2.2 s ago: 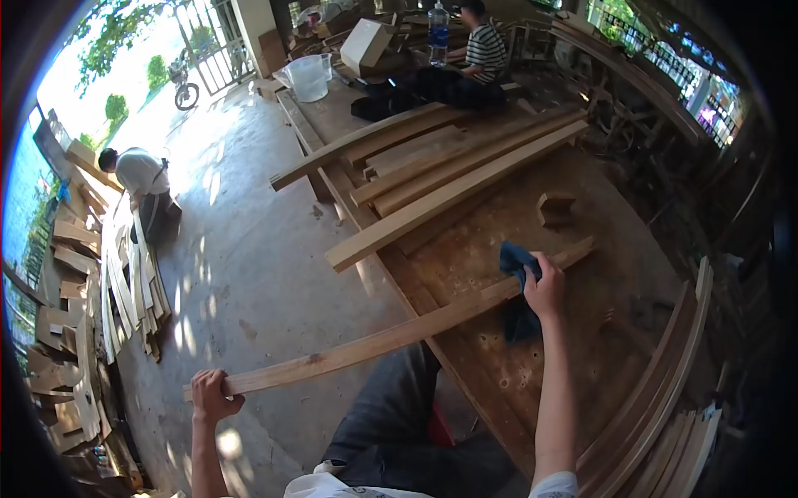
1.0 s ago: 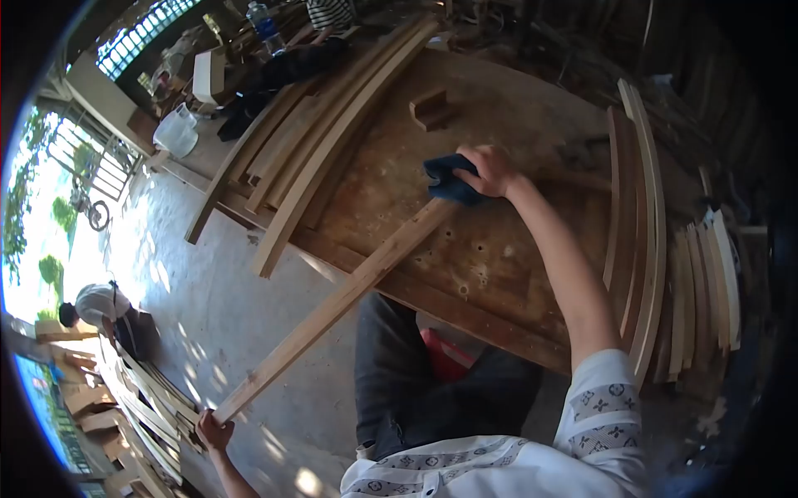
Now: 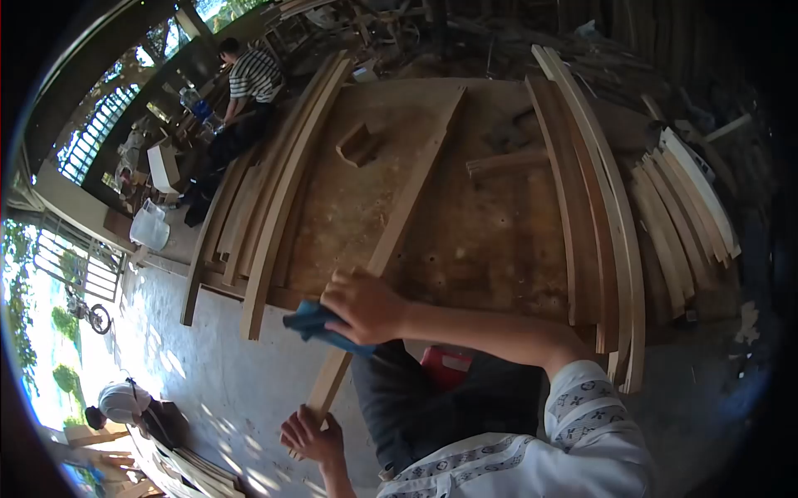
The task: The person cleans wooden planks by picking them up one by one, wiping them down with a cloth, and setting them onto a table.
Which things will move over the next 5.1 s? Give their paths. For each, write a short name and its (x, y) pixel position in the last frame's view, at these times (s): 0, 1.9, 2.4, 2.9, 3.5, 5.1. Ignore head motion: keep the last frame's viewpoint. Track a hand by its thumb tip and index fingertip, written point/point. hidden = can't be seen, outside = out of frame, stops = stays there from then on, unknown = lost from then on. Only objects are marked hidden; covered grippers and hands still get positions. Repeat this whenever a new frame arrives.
blue cloth: (318, 325) (395, 333) hidden hidden (172, 212) (422, 303)
long brown wooden plank: (389, 249) (379, 221) hidden hidden (87, 292) (400, 245)
left hand: (320, 413)/(303, 409) (378, 405)/(360, 401) unknown
right hand: (329, 330)/(326, 302) (351, 381)/(351, 366) unknown

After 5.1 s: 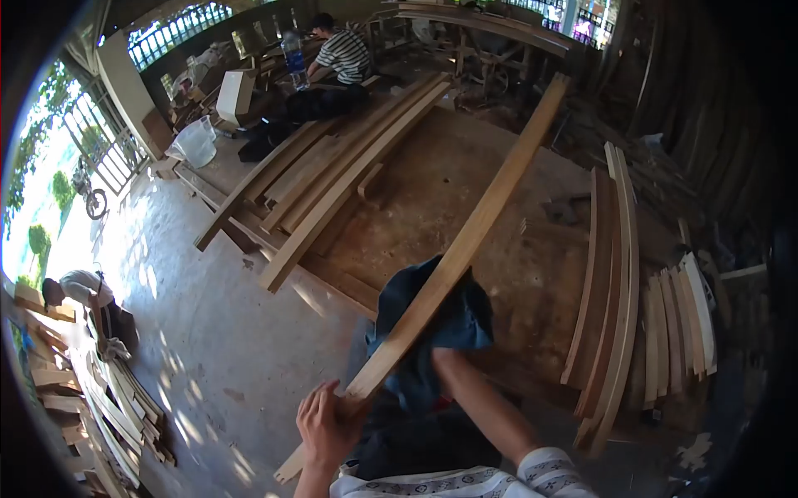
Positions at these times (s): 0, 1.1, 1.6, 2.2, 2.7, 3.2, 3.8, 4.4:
blue cloth: (436, 324) hidden (635, 331) outside (505, 456) (495, 447) (473, 442) (513, 376)
long brown wooden plank: (455, 264) hidden (571, 371) (577, 345) (571, 309) (584, 285) (585, 265) (585, 265)

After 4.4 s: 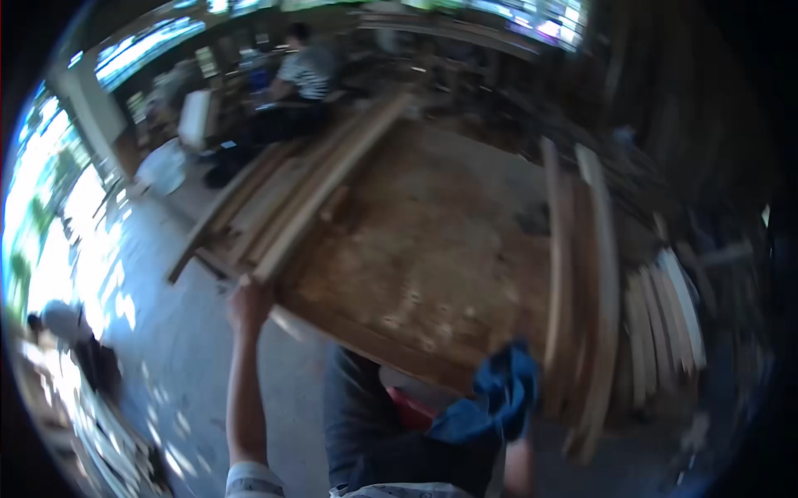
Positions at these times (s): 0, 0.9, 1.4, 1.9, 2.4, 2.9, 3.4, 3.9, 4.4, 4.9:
blue cloth: (496, 396) (518, 387) (558, 401) (519, 469) (512, 471) (554, 483) (566, 476) (582, 485) (465, 454) (456, 442)
long brown wooden plank: (561, 274) (556, 263) (553, 280) (537, 292) (554, 311) (612, 323) (613, 318) (610, 308) stops
long pale wooden plank: (324, 193) (340, 194) (340, 194) (340, 194) (340, 194) (340, 194) (340, 194) (325, 184) (344, 197) (388, 239)
left hand: (264, 284)/(253, 289) (368, 317)/(360, 304) (566, 317)/(541, 321) (560, 340)/(541, 336) (567, 372)/(555, 361) (584, 395)/(574, 382) (409, 334)/(405, 335) (249, 270)/(227, 257) (279, 308)/(259, 320) (310, 386)/(293, 397)
right hand: (503, 346)/(488, 343) (529, 364)/(548, 369) (571, 386)/(580, 371) (529, 447)/(522, 437) (538, 440)/(534, 432) (599, 454)/(588, 442) (595, 442)/(604, 447) (589, 464)/(588, 455) (466, 424)/(471, 417) (454, 450)/(467, 422)

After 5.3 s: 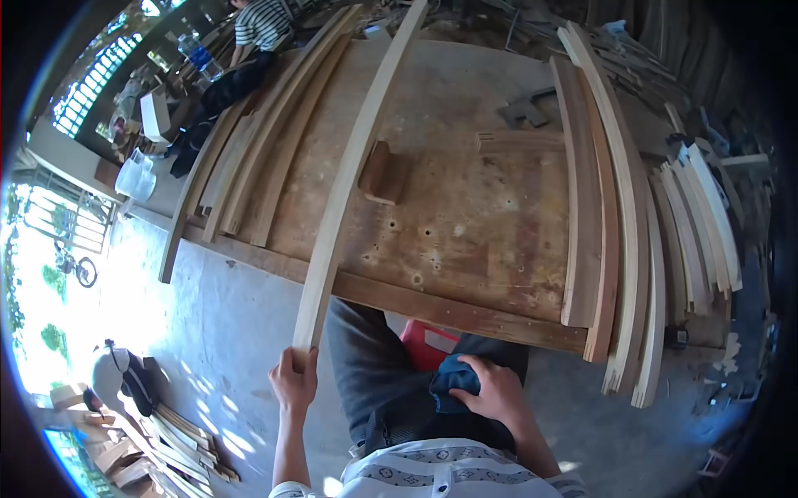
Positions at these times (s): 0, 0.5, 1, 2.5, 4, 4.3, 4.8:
blue cloth: (454, 382) (437, 386) (424, 385) (275, 370) (347, 247) (420, 154) (323, 328)
long pale wooden plank: (345, 181) (366, 176) (362, 199) (322, 283) (342, 305) (345, 316) (331, 323)
left hand: (312, 350)/(299, 358) (312, 346)/(299, 342) (333, 373)/(316, 372) (288, 407)/(266, 408) (298, 420)/(279, 421) (281, 433)/(264, 432) (284, 425)/(269, 420)
right hand: (453, 391)/(462, 358) (437, 394)/(444, 358) (422, 391)/(426, 348) (288, 366)/(278, 357) (337, 232)/(354, 230) (405, 130)/(427, 137) (317, 353)/(296, 345)

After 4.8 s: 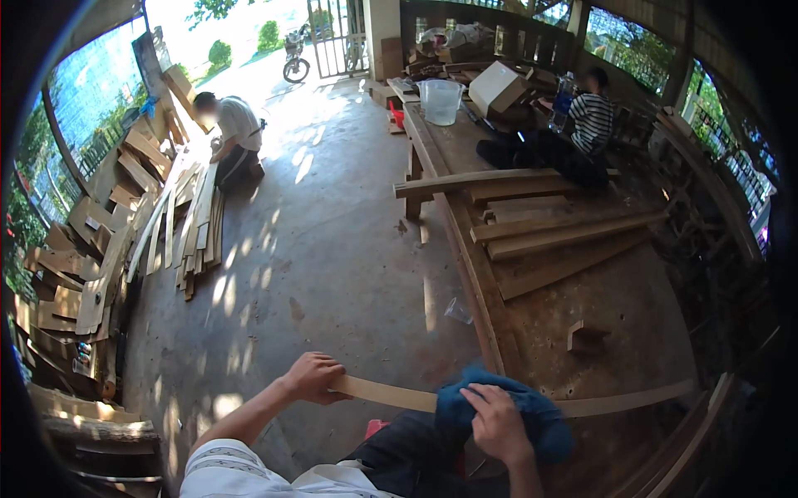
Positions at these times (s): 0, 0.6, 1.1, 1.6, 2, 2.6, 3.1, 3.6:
blue cloth: (505, 408) (591, 404) (536, 415) (463, 415) (576, 425) (465, 412) (592, 399) (555, 411)
long pale wooden plank: (505, 408) (521, 420) (510, 418) (537, 431) (496, 436) (543, 408) (517, 407) (510, 402)
left hand: (346, 394)/(341, 377) (341, 407)/(339, 392) (332, 395)/(325, 381) (375, 416)/(368, 398) (307, 408)/(301, 396) (399, 407)/(392, 394) (335, 393)/(325, 376) (341, 374)/(332, 363)
right hand: (477, 413)/(470, 391) (600, 429)/(606, 404) (535, 435)/(538, 412) (468, 441)/(466, 415) (586, 443)/(593, 420) (439, 423)/(450, 397) (579, 405)/(599, 393) (544, 397)/(562, 400)

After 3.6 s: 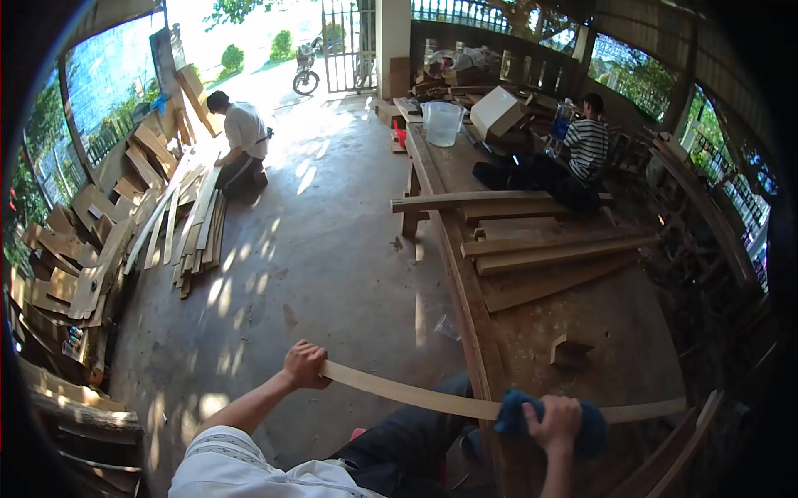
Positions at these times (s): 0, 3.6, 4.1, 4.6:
long pale wooden plank: (493, 411) (570, 384) hidden hidden
left hand: (330, 375)/(321, 363) (374, 424)/(360, 410) unknown
right hand: (525, 405)/(543, 409) (472, 413)/(495, 411) unknown

